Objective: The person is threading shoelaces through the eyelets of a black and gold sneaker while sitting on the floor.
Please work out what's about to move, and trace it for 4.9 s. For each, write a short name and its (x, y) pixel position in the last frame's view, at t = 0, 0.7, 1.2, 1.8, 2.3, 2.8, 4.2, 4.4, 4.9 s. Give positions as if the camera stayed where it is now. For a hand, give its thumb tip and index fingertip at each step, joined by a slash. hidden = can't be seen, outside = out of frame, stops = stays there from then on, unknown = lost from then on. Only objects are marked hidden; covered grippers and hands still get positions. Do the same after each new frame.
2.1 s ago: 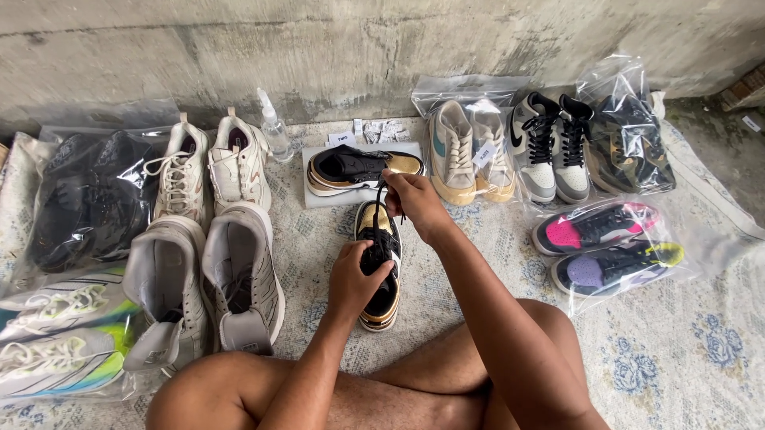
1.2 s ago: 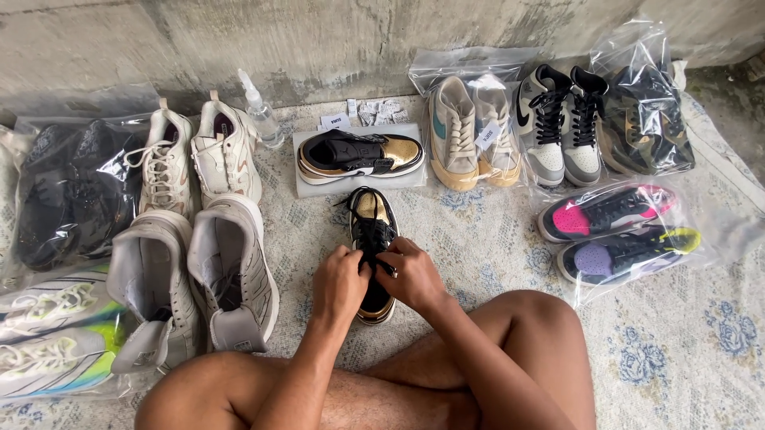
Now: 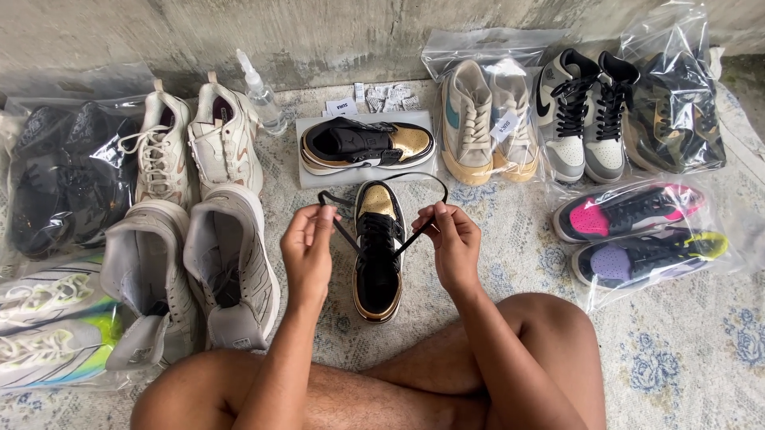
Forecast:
left hand: (329, 211)/(335, 210) (366, 260)/(345, 282) (366, 251)/(360, 246) (377, 233)/(371, 233) (378, 226)/(373, 222) (373, 226)/(374, 222) (369, 264)/(362, 262) (389, 281)/(375, 282) (366, 246)/(371, 237)
right hand: (442, 203)/(429, 216) (384, 268)/(400, 260) (381, 252)/(383, 249) (389, 235)/(384, 235) (371, 248)/(361, 245) (368, 245)/(362, 248) (378, 238)/(374, 228) (378, 239)/(375, 229) (384, 239)/(380, 232)

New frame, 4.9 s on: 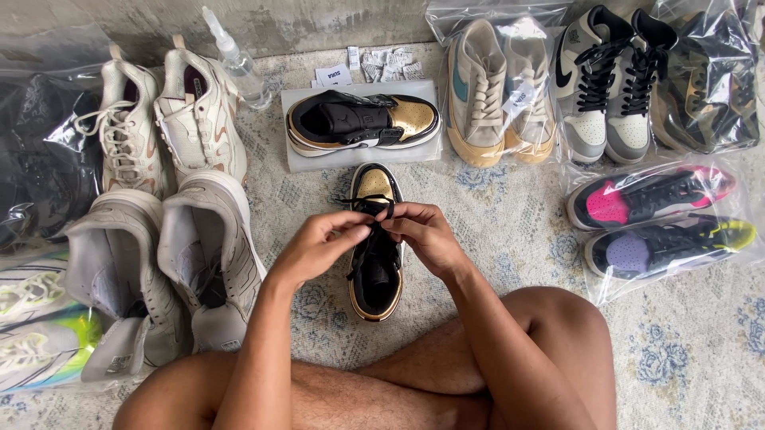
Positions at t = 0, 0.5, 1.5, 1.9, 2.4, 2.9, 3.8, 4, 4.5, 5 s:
left hand: (366, 233)/(372, 222) (376, 247)/(376, 242) (373, 235)/(373, 227) (372, 255)/(356, 247) (320, 194)/(317, 222) (297, 192)/(300, 213) (367, 255)/(372, 237) (371, 255)/(373, 243) (360, 256)/(361, 252) (359, 250)/(360, 247)
right hand: (386, 225)/(381, 217) (386, 225)/(380, 217) (385, 232)/(382, 223) (386, 236)/(382, 227) (388, 231)/(384, 226) (419, 200)/(413, 222) (405, 246)/(407, 225) (397, 260)/(397, 248) (411, 266)/(397, 258) (407, 256)/(398, 251)

